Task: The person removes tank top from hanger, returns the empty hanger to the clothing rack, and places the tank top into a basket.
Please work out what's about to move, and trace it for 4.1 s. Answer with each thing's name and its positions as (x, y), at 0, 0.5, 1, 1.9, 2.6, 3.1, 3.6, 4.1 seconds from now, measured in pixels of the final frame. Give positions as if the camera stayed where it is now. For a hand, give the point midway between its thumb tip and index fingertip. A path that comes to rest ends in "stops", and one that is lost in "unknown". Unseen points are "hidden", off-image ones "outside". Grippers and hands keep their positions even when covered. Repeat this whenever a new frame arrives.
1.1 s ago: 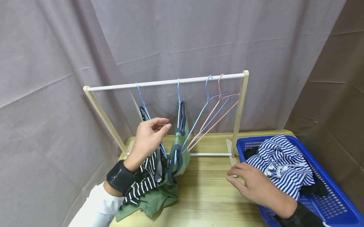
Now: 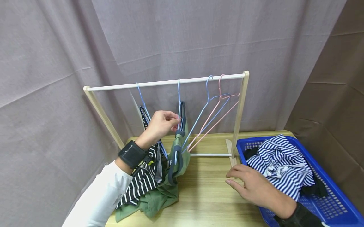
green tank top: (177, 164) (177, 163) (174, 165) (174, 180) (176, 184) (175, 186) stops
light blue wire hanger: (180, 119) (180, 118) (177, 114) (175, 137) (177, 142) (179, 145) (180, 145) (175, 144)
left hand: (187, 120) (186, 118) (184, 115) (184, 145) (189, 151) (192, 155) (192, 154) (187, 147)
right hand: (232, 180) (233, 180) (234, 179) (236, 176) (219, 163) (194, 171) (198, 174) (204, 186)

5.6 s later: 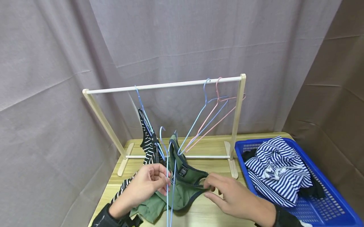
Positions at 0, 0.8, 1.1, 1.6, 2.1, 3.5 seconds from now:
green tank top: (180, 189) (186, 188) (186, 189) (186, 189) (187, 189) (190, 187)
light blue wire hanger: (169, 173) (184, 175) (185, 170) (186, 169) (185, 172) (182, 174)
left hand: (176, 179) (178, 198) (182, 183) (183, 184) (183, 184) (169, 187)
right hand: (210, 191) (226, 163) (226, 154) (222, 146) (216, 142) (240, 140)

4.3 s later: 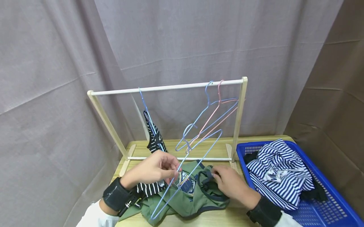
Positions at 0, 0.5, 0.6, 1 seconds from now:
light blue wire hanger: (188, 165) (198, 153) (201, 150) (209, 131)
left hand: (185, 174) (198, 158) (201, 154) (209, 134)
right hand: (219, 174) (207, 194) (206, 193) (210, 190)

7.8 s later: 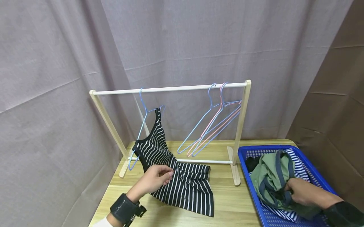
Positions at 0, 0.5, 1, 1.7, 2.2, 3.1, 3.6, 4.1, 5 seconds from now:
green tank top: hidden hidden (272, 178) (281, 178) stops
left hand: (179, 172) (178, 174) (176, 172) (178, 171) (183, 172) (151, 123) (150, 124) (155, 128) (158, 125)

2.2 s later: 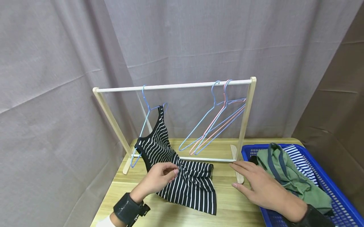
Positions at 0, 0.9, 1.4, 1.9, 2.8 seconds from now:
left hand: (185, 170) (153, 121) (153, 122) (158, 126) (161, 123)

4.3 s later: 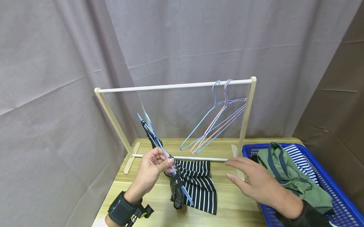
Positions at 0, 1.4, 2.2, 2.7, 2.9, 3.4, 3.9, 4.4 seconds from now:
black tank top with white stripes: (185, 180) (186, 186) (190, 186) (189, 184) (189, 184) (189, 184) (188, 187) (190, 189)
light blue wire hanger: (163, 150) (168, 153) (163, 159) (161, 166) (162, 167) (161, 168) (160, 174) (160, 178)
left hand: (177, 160) (186, 160) (174, 161) (168, 173) (168, 175) (166, 178) (163, 186) (163, 190)
right hand: (230, 169) (199, 179) (219, 187) (223, 184) (222, 186) (220, 188) (205, 179) (182, 156)

